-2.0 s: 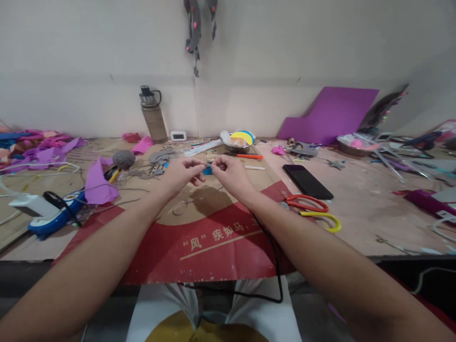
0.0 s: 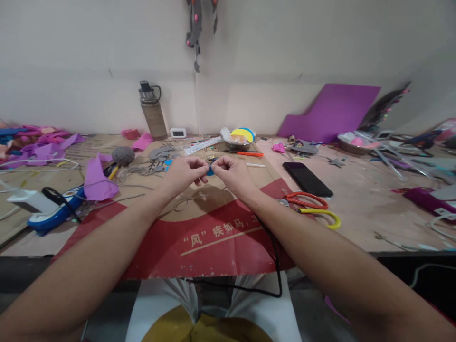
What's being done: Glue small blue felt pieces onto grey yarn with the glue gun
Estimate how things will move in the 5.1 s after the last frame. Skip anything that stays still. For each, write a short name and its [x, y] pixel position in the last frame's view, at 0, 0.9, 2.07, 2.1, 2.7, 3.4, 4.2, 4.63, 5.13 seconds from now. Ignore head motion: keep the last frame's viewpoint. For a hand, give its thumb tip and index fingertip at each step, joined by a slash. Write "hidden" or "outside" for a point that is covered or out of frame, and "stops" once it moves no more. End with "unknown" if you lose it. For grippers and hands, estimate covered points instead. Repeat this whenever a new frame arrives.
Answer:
small blue felt piece: [210, 171] [197, 164] [181, 140] [186, 145] [203, 158] [200, 156] [184, 144] stops
grey yarn strand: [183, 199] [184, 200] [201, 222] [202, 223] [203, 222] [204, 223] [207, 219] stops
blue hot glue gun: hidden [235, 162] [235, 162] [235, 162] [235, 162] [235, 162] [226, 164] [232, 139] [222, 143]
left hand: [211, 169]/[209, 172] [196, 162]/[196, 163] [179, 139]/[177, 141] [185, 141]/[184, 144] [203, 154]/[200, 157] [200, 152]/[196, 155] [181, 141]/[180, 145] [182, 144]/[181, 148] [183, 145]/[182, 149]
right hand: [212, 166]/[214, 170] [210, 170]/[209, 169] [205, 175]/[205, 174] [203, 170]/[203, 167] [208, 160]/[217, 154] [208, 165]/[208, 170] [227, 172]/[232, 173] [231, 152]/[234, 149] [217, 160]/[219, 147]

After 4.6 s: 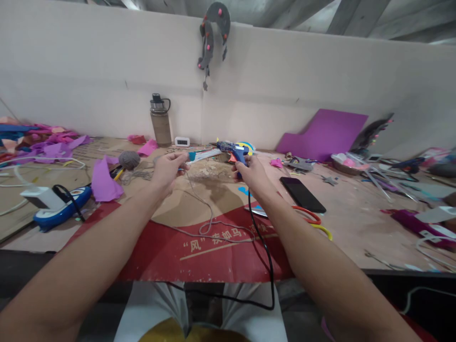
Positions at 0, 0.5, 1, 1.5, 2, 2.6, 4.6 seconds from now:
blue hot glue gun: [235, 152] [226, 155] [224, 157] [222, 159] [222, 159] [222, 158] hidden
right hand: [234, 164]/[237, 161] [221, 171]/[224, 159] unknown

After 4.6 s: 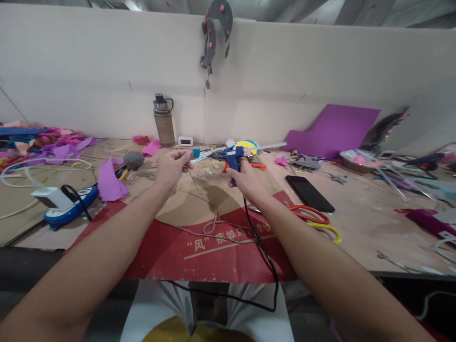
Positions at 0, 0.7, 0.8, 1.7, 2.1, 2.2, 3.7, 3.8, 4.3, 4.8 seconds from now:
small blue felt piece: [196, 154] [208, 161] [210, 162] [210, 166] [212, 167] [214, 166] [213, 171] stops
left hand: [193, 152]/[194, 156] [205, 161]/[206, 162] [207, 161]/[206, 162] [210, 161]/[206, 165] [210, 159]/[209, 165] [211, 159]/[210, 165] [214, 164]/[211, 171] [212, 162]/[212, 170] [215, 169]/[214, 171] [213, 166]/[210, 172]

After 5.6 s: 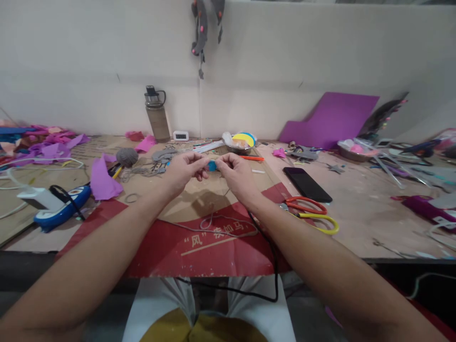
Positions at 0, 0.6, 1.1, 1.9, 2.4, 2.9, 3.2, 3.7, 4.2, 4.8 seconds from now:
small blue felt piece: [212, 165] [208, 169] [211, 173] [210, 171] [210, 172] [212, 169] [212, 168] [207, 170] [209, 173] [211, 175]
left hand: [211, 159]/[209, 165] [207, 163]/[206, 167] [211, 168]/[208, 171] [211, 167]/[207, 169] [210, 167]/[208, 172] [210, 168]/[210, 166] [211, 168]/[209, 167] [209, 165]/[207, 167] [209, 168]/[207, 170] [213, 172]/[211, 173]
right hand: [217, 161]/[219, 167] [213, 164]/[217, 171] [215, 168]/[219, 172] [213, 169]/[217, 174] [213, 169]/[216, 174] [215, 166]/[218, 172] [216, 166]/[218, 171] [215, 163]/[212, 168] [211, 168]/[215, 172] [212, 169]/[217, 174]

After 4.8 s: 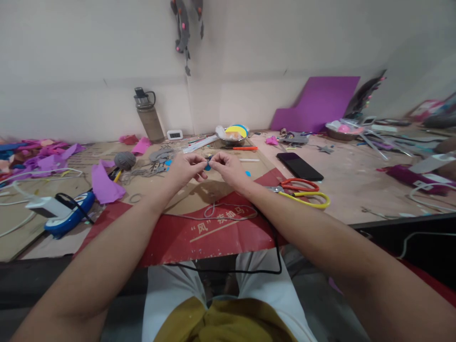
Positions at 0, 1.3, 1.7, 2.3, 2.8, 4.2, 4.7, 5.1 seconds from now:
small blue felt piece: [208, 167] [205, 164] [202, 160] [208, 164] [207, 164] [205, 162] [204, 159] [196, 154]
left hand: [210, 164]/[208, 165] [204, 162]/[204, 164] [203, 157]/[201, 160] [211, 161]/[209, 161] [208, 160]/[207, 160] [206, 158]/[204, 159] [204, 155]/[202, 156] [195, 150]/[193, 151]
right hand: [209, 162]/[214, 166] [207, 162]/[209, 164] [209, 159]/[211, 162] [210, 159]/[211, 163] [211, 158]/[213, 160] [209, 156]/[214, 164] [207, 158]/[213, 167] [205, 164]/[205, 172]

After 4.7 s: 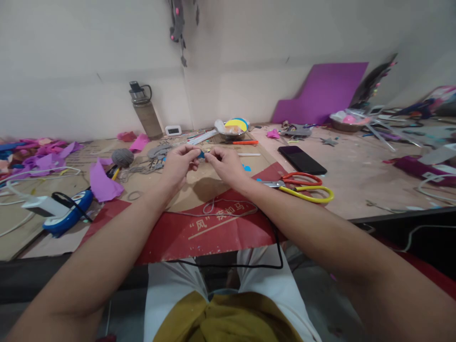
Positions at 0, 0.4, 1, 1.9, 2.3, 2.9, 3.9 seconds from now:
small blue felt piece: [202, 155] [193, 150] [155, 132] [181, 145] [179, 148] [182, 150] [186, 148]
grey yarn strand: [209, 206] [209, 207] [197, 206] [198, 202] [196, 203] [203, 206] [201, 204]
blue hot glue gun: hidden [225, 151] [225, 151] [225, 146] [225, 144] [213, 139] [211, 142]
left hand: [201, 151]/[199, 151] [192, 146]/[190, 147] [155, 130]/[149, 133] [180, 142]/[178, 144] [177, 142]/[176, 145] [181, 147]/[179, 149] [184, 146]/[181, 148]
right hand: [205, 154]/[211, 163] [203, 160]/[203, 168] [204, 162]/[205, 171] unknown

